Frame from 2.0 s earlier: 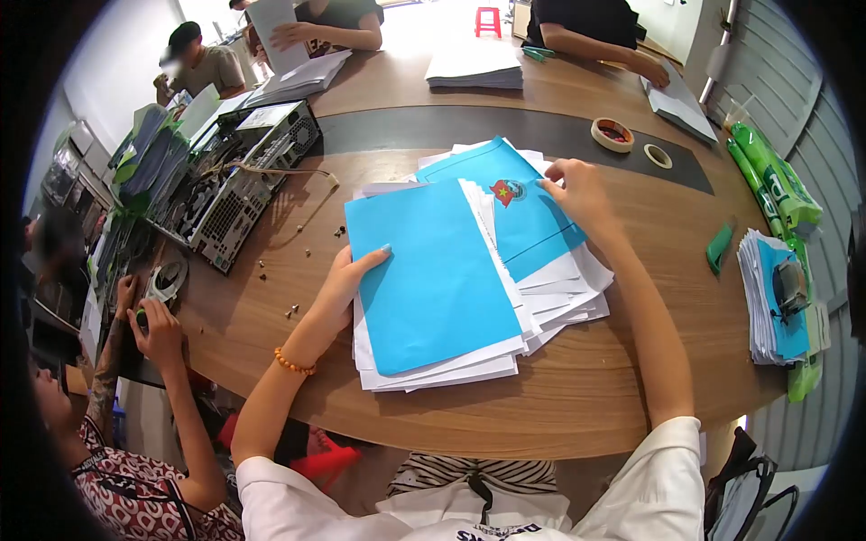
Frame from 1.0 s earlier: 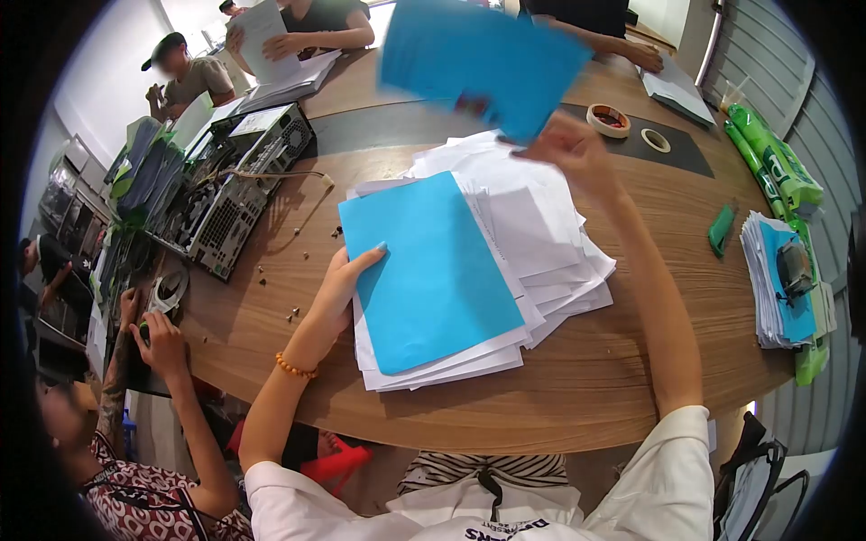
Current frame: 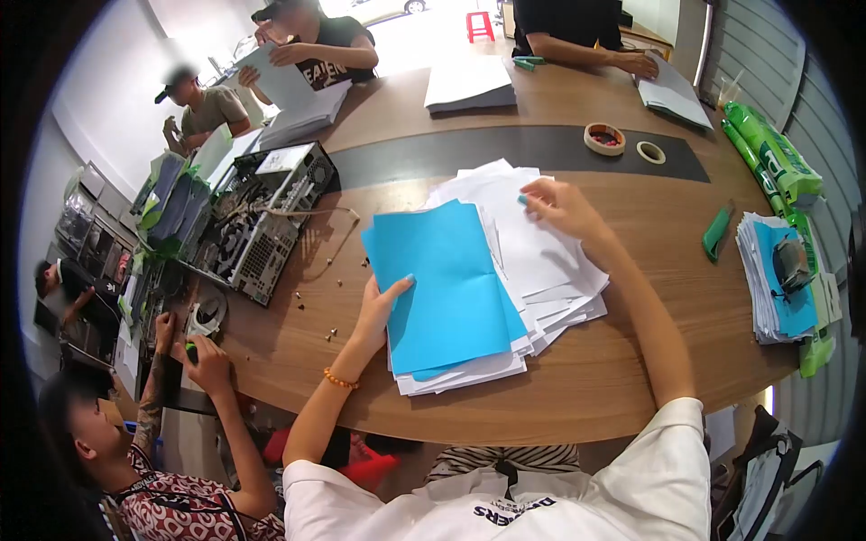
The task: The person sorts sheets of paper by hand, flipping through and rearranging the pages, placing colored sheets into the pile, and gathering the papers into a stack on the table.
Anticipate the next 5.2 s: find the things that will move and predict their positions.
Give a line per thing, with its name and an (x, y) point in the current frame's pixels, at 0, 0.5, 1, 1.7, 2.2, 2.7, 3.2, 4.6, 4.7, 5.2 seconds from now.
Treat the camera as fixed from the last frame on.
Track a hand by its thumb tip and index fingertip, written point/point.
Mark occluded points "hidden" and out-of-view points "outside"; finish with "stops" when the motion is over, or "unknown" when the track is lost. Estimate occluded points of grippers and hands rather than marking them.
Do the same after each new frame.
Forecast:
stack of white and blue papers: (449, 308) (457, 264) (522, 284) (516, 273) (513, 276) (502, 274) (442, 258) (441, 272) stops
blue cover sheet with emblem: (440, 287) (453, 245) (520, 271) (511, 265) (511, 268) (499, 261) (438, 244) (435, 254) (432, 254) (388, 261)
white paper sheet: (528, 237) (528, 237) (528, 237) (528, 237) (528, 237) (528, 237) (528, 237) (554, 212) (539, 217) (455, 251)
left hand: (410, 279)/(406, 267) (422, 243)/(415, 227) (485, 185)/(470, 150) (119, 347)/(174, 322) (145, 276)/(172, 213) (422, 261)/(431, 221) (409, 254)/(418, 244) (408, 256)/(411, 249) (409, 256)/(413, 249) (405, 249)/(416, 242)
right hand: (524, 204)/(522, 192) (499, 232)/(489, 224) (548, 272)/(556, 237) (552, 269)/(558, 238) (547, 268)/(551, 235) (540, 262)/(539, 231) (473, 242)/(480, 218) (589, 184)/(581, 199) (574, 188)/(569, 205) (474, 211)/(498, 224)

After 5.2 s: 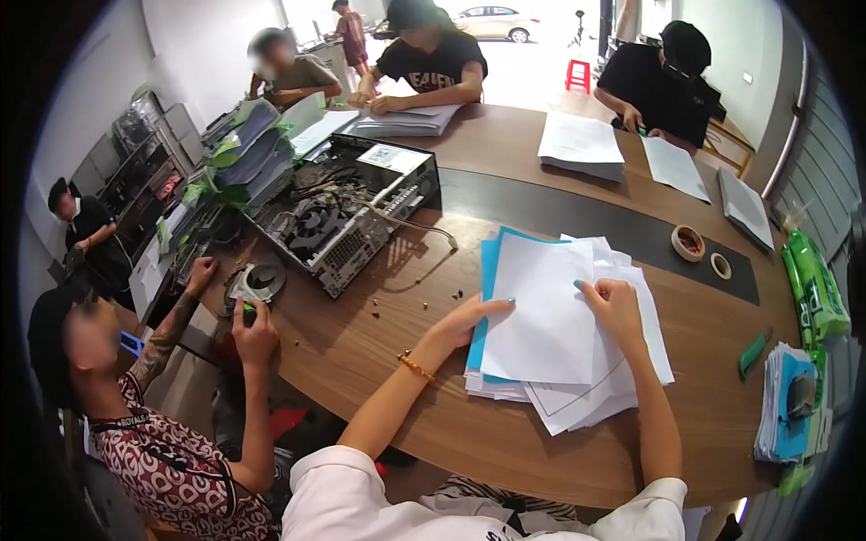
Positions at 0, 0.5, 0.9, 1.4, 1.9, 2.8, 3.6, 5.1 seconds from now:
stack of white and blue papers: (528, 331) (531, 329) (534, 332) (535, 329) (535, 328) (533, 330) (537, 347) (529, 338)
white cover sheet with emblem: (609, 365) (678, 228) (539, 310) (543, 310) (544, 312) (543, 315) hidden hidden
white paper sheet: hidden (626, 327) (626, 327) (627, 338) (634, 330) (654, 302) (545, 328) (517, 346)
white paper sheet: hidden hidden hidden hidden hidden (624, 345) (650, 331) (567, 287)
right hand: (584, 288)/(598, 305) (698, 253)/(702, 241) (583, 335)/(577, 339) (640, 297)/(645, 275) (667, 286)/(666, 293) (669, 265)/(666, 260) (649, 288)/(664, 265) (578, 338)/(569, 319)

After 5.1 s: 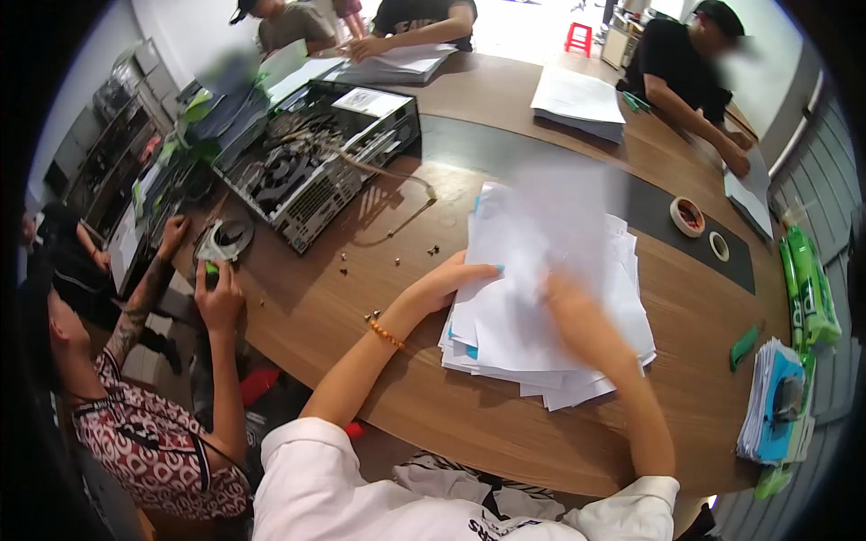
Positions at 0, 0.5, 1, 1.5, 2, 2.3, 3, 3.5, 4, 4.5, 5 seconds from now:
white paper sheet: (558, 250) (516, 278) (522, 287) (523, 288) hidden hidden hidden hidden hidden hidden hidden
white paper sheet: hidden (626, 298) (613, 312) (667, 214) (535, 283) (515, 292) (522, 293) hidden hidden hidden hidden
white paper sheet: hidden hidden hidden (624, 311) (624, 311) (624, 311) (635, 279) (531, 327) (522, 307) stops
white paper sheet: hidden hidden hidden hidden hidden hidden hidden (613, 368) (613, 368) (611, 347) (669, 273)
left hand: (497, 271)/(505, 261) (486, 250)/(494, 257) (495, 266)/(493, 261) (495, 266)/(496, 262) (491, 252)/(498, 252) (498, 270)/(501, 260) (493, 279)/(493, 268) (489, 272)/(491, 261) (492, 272)/(489, 264) (491, 264)/(489, 266) (490, 264)/(488, 266)
right hand: (566, 309)/(558, 287) (524, 333)/(527, 304) (624, 282)/(632, 283) (695, 232)/(690, 234) (582, 274)/(590, 273) (554, 283)/(573, 277) (663, 263)/(676, 262) (584, 300)/(583, 306) (606, 271)/(597, 261) (619, 310)/(631, 313) (704, 245)/(702, 247)

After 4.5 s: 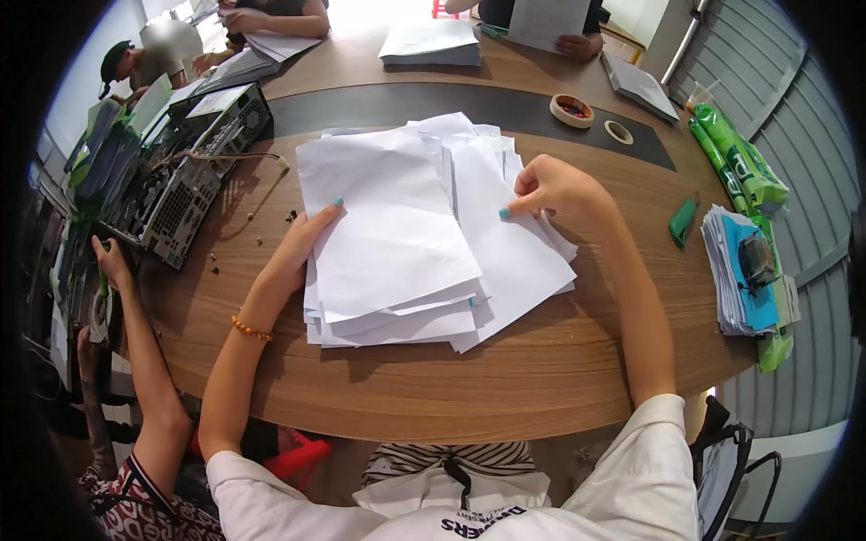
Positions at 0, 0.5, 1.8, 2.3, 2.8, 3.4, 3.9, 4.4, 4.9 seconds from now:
white paper sheet: (507, 246) (544, 135) (371, 229) (376, 225) (382, 223) hidden hidden hidden hidden
white paper sheet: hidden (506, 237) (511, 225) (510, 215) (539, 105) (412, 246) (397, 213) (390, 222) (392, 220)
right hand: (509, 208)/(528, 209) (585, 105)/(585, 111) (518, 201)/(540, 181) (526, 186)/(537, 193) (588, 110)/(583, 104) (454, 212)/(439, 212) (463, 214)/(437, 190) (451, 210)/(428, 192) (515, 201)/(538, 197)

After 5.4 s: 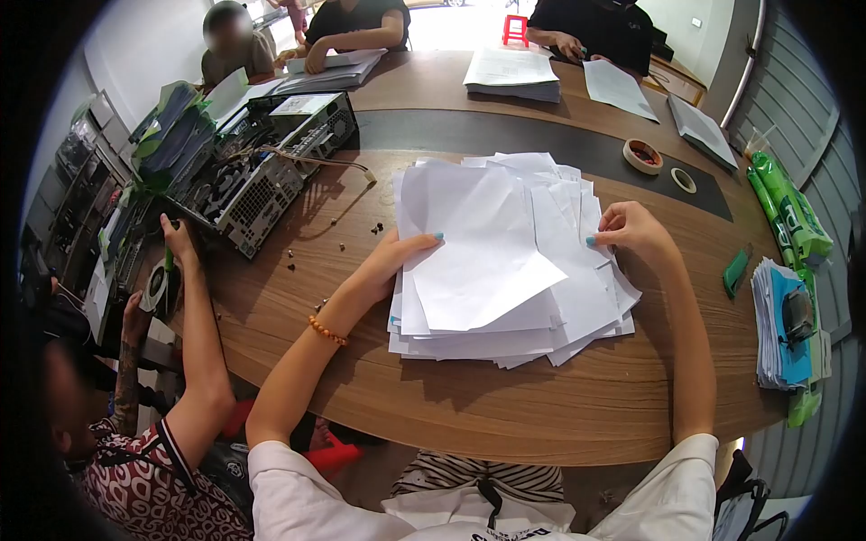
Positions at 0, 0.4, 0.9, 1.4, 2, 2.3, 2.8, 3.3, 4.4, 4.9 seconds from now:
white paper sheet: (574, 268) (574, 268) (574, 268) (576, 277) (577, 268) (579, 258) (579, 252) (620, 186) (486, 260) (479, 260)
white paper sheet: hidden hidden hidden hidden hidden hidden hidden (582, 281) (582, 281) (578, 255)
left hand: (437, 238)/(435, 231) (439, 241)/(438, 236) (439, 239)/(438, 234) (439, 238)/(434, 234) (437, 238)/(435, 233) (437, 239)/(436, 233) (437, 238)/(436, 234) (437, 239)/(439, 237) (425, 215)/(440, 219) (443, 245)/(439, 235)
right hand: (595, 240)/(604, 234) (600, 224)/(601, 232) (581, 228)/(592, 223) (570, 249)/(584, 244) (574, 233)/(581, 242) (590, 219)/(594, 223) (603, 208)/(608, 212) (664, 154)/(661, 132) (540, 243)/(527, 232) (598, 221)/(609, 205)

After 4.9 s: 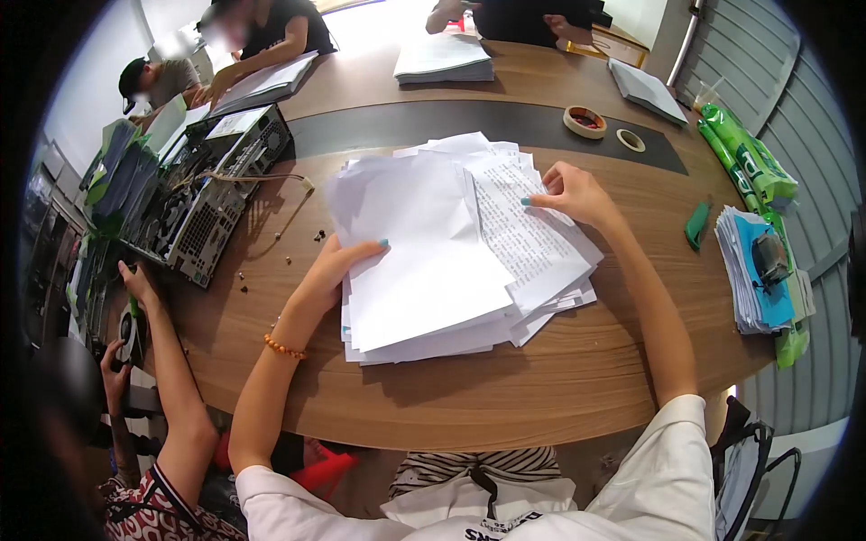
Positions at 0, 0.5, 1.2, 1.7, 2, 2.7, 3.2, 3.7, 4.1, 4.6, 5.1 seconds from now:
white paper sheet: (528, 230) (556, 143) (423, 254) (419, 250) (417, 251) (418, 245) (393, 258) hidden hidden hidden hidden
white paper sheet: hidden (533, 265) (533, 265) (528, 248) (527, 252) (538, 199) (454, 173) (411, 253) (422, 242) (415, 243) hidden
white paper sheet: hidden hidden hidden hidden hidden (528, 283) (528, 283) (528, 283) (528, 283) (547, 234) (455, 235)
left hand: (382, 243)/(379, 233) (384, 247)/(382, 238) (371, 220)/(383, 223) (383, 242)/(383, 238) (381, 243)/(384, 237) (379, 241)/(383, 235) (379, 241)/(383, 234) (353, 211)/(375, 217) (378, 240)/(379, 236) (375, 239)/(375, 236) (370, 237)/(376, 236)
right hand: (543, 193)/(553, 175) (592, 135)/(596, 137) (495, 250)/(473, 269) (532, 229)/(554, 222) (526, 246)/(540, 240) (589, 177)/(589, 166) (520, 191)/(503, 159) (471, 272)/(453, 230) (474, 243)/(469, 214) (558, 195)/(565, 198) (507, 237)/(491, 235)

